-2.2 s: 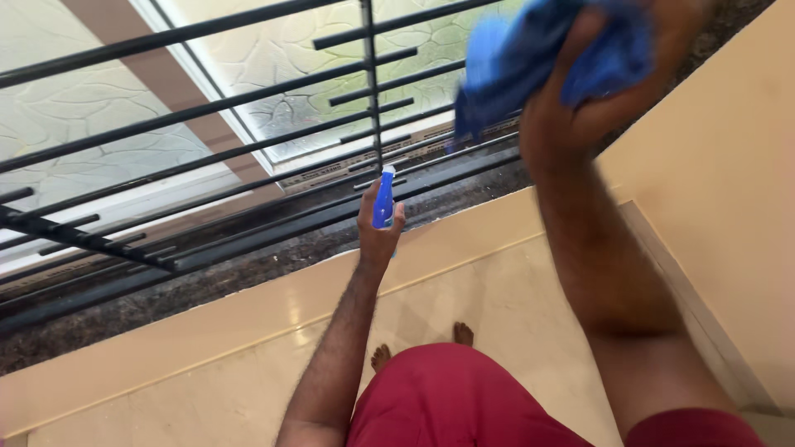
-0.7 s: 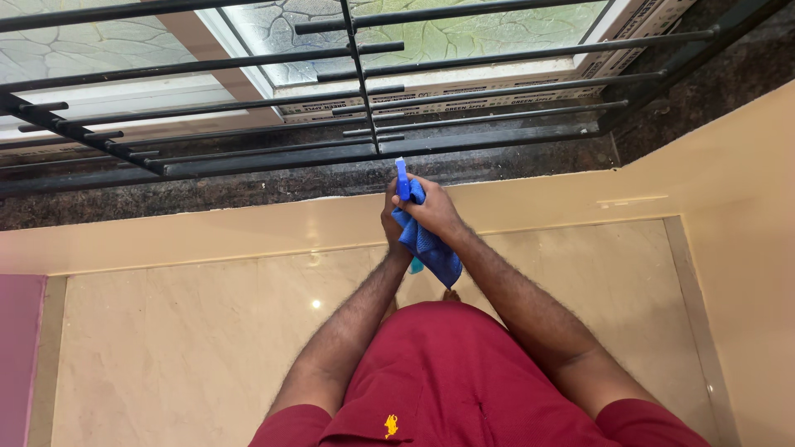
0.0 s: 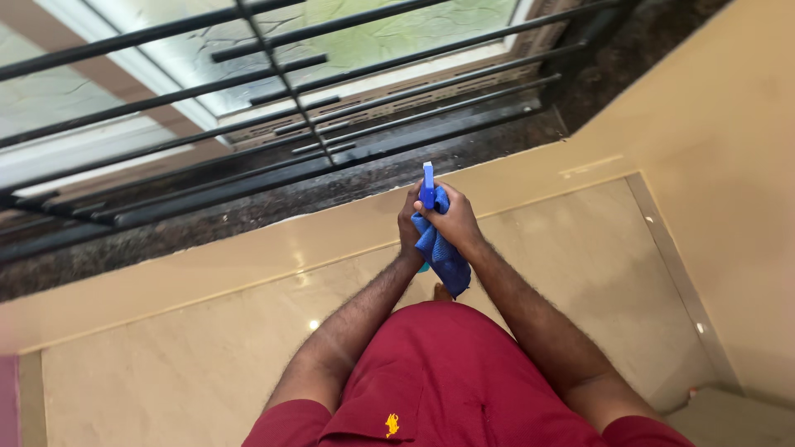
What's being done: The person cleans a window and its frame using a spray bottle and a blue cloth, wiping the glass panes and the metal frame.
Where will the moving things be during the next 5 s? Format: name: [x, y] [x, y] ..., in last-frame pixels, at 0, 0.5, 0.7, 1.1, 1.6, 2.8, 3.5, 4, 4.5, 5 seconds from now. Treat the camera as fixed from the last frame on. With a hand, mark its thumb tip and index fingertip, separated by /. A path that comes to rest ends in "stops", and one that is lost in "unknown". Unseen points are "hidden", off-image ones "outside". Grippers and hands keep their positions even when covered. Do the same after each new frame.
spray bottle with blue trigger head: [426, 209] [465, 209] [480, 202] [485, 189] [480, 188] [503, 159] [514, 129] [521, 89] [523, 76] [568, 14]
blue cloth: [441, 248] [473, 250] [481, 242] [484, 230] [478, 228] [512, 200] [536, 165] [538, 132] [542, 120] [585, 73]
left hand: [431, 201]/[425, 179] [472, 203]/[467, 181] [488, 197]/[488, 174] [490, 183]/[492, 159] [487, 183]/[489, 163] [506, 153]/[501, 124] [525, 121]/[509, 97] [534, 76]/[522, 50] [532, 66]/[523, 44] outside
right hand: [414, 206]/[425, 183] [454, 204]/[468, 183] [472, 194]/[485, 180] [477, 177]/[485, 168] [473, 176]/[481, 171] [490, 150]/[497, 140] [502, 129]/[506, 102] [508, 86]/[514, 58] [513, 71]/[517, 50] [559, 10]/outside

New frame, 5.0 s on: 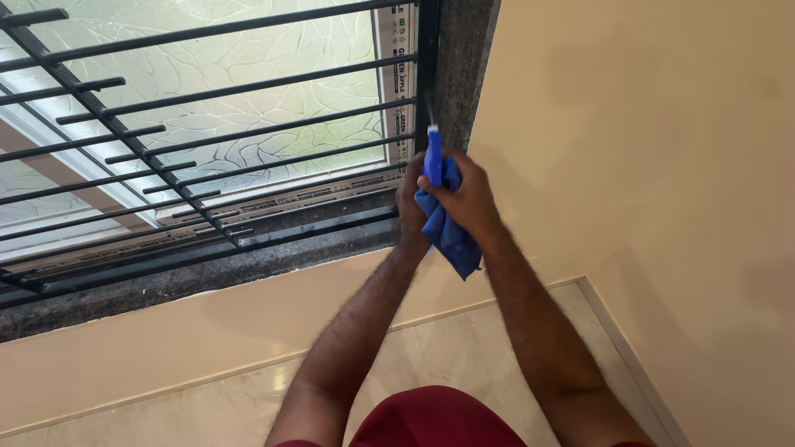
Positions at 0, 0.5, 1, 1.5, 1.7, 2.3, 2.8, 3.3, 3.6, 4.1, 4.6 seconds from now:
spray bottle with blue trigger head: [431, 184] [413, 151] [272, 142] [297, 134] [272, 140] [237, 143] [168, 59] [260, 54] [264, 118] [325, 193] [396, 219]
blue cloth: [448, 226] [427, 199] [332, 178] [338, 181] [334, 182] [272, 71] [274, 114] [320, 119] [335, 164] [363, 229] [415, 259]
left hand: [438, 175]/[430, 154] [419, 133]/[410, 104] [309, 118]/[274, 87] [332, 114]/[326, 89] [317, 112]/[296, 77] outside [242, 34]/outside [300, 24]/outside [303, 84]/[298, 52] [347, 161]/[343, 140] [403, 203]/[407, 185]
right hand: [417, 183]/[433, 154] [393, 146]/[415, 107] [256, 132]/[270, 81] [285, 118]/[316, 89] [268, 124]/[297, 81] outside [167, 17]/[196, 8] [249, 13]/outside [264, 92]/[288, 64] [319, 172]/[340, 137] [383, 208]/[405, 183]

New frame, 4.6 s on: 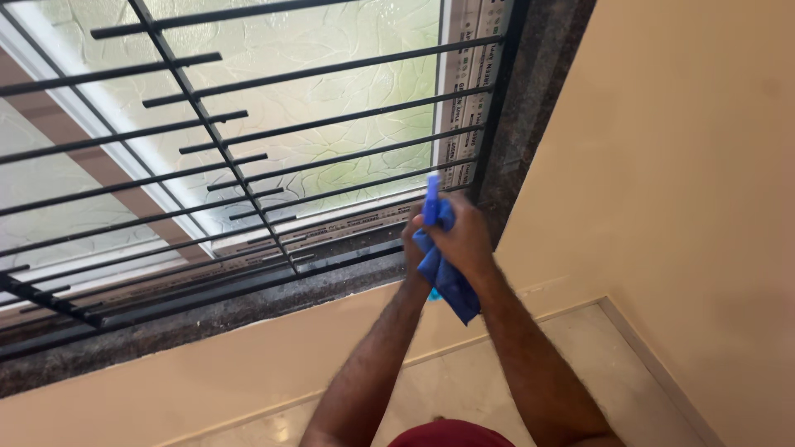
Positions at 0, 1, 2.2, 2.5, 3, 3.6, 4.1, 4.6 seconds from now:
spray bottle with blue trigger head: [430, 228] [236, 280] [238, 281] [223, 292] stops
blue cloth: [446, 269] [293, 330] [325, 327] [362, 287] [337, 276] [360, 275] [339, 296] [319, 304]
left hand: [427, 218]/[430, 201] [254, 266]/[241, 259] [252, 280]/[216, 267] [250, 295]/[196, 293] [258, 315]/[240, 313] [285, 262]/[272, 258] [292, 257]/[279, 256] [291, 257]/[278, 256]
right hand: [412, 223]/[429, 198] [251, 315]/[250, 269] [320, 299]/[330, 275] [363, 263]/[377, 252] [317, 287]/[315, 263] [345, 275]/[330, 261] [339, 282]/[330, 258] [316, 283]/[308, 263]

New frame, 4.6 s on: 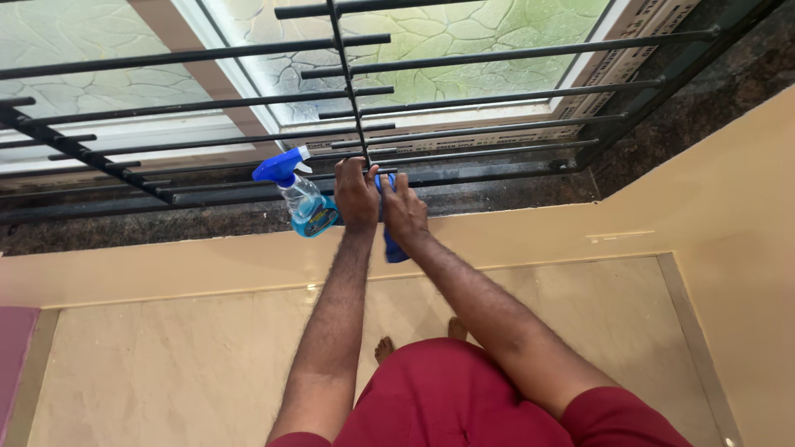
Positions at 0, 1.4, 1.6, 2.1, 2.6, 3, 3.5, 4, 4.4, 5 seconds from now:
blue cloth: [391, 221] [429, 235] [447, 218] [473, 201] [548, 200] [506, 202] [503, 201] [546, 208] [532, 197] [508, 193]
left hand: [376, 164]/[363, 161] [451, 165]/[443, 145] [460, 162]/[438, 162] [457, 156]/[432, 162] stops
right hand: [392, 198]/[387, 173] [433, 190]/[446, 169] [451, 190]/[451, 170] [486, 177]/[492, 155] [555, 176]/[560, 155] [522, 176]/[525, 155] [518, 176]/[523, 158] [562, 183]/[566, 162] [556, 166]/[558, 156] [535, 175]/[539, 173]

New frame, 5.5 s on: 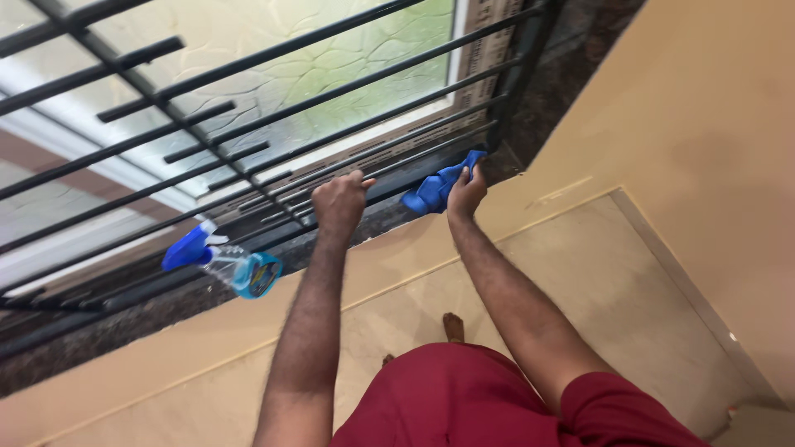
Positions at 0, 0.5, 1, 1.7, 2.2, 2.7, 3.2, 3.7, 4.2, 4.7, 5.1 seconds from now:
blue cloth: [440, 185] [424, 202] [369, 232] [367, 271] [318, 252] [319, 249] [316, 249] [341, 271] [332, 263] [322, 274] [306, 264]
left hand: [374, 180]/[356, 190] [378, 182]/[358, 191] [377, 182]/[362, 191] [374, 181]/[363, 186] [366, 182]/[363, 185] [364, 185]/[363, 186] [367, 186]/[362, 188] [309, 248]/[312, 239] [335, 280]/[319, 255] stops
right hand: [461, 168]/[469, 159] [443, 181]/[455, 170] [379, 196]/[381, 182] [347, 235]/[345, 221] [315, 235]/[312, 219] [314, 240]/[313, 225] [315, 245]/[310, 228] [314, 247]/[311, 228] [325, 237]/[318, 219] [314, 256]/[300, 238] [308, 247]/[296, 225]

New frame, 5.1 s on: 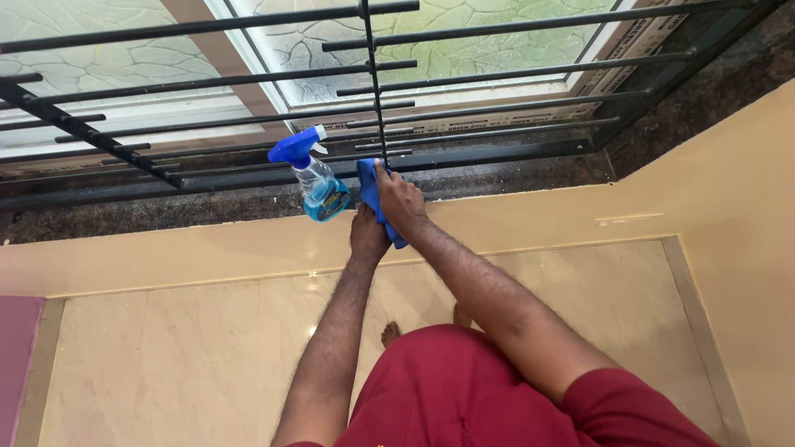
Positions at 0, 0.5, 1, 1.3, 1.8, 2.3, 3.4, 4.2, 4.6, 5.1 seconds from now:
blue cloth: [376, 201] [410, 218] [415, 186] [442, 158] [520, 176] [546, 172] [588, 165] [618, 136] [641, 106] [642, 106]
left hand: [392, 224]/[386, 202] [393, 227]/[391, 194] [415, 189]/[400, 165] [443, 173]/[436, 164] [475, 188]/[477, 157] [491, 167]/[498, 145] [536, 155]/[539, 120] [529, 146]/[534, 115] [523, 146]/[530, 119] [520, 145]/[528, 119]
right hand: [384, 186]/[380, 160] [413, 188]/[410, 175] [428, 155]/[436, 144] [441, 165]/[452, 142] [516, 162]/[520, 129] [543, 167]/[564, 141] [604, 140]/[616, 136] [635, 114]/[648, 103] [655, 89]/[673, 74] [659, 82]/[676, 67]

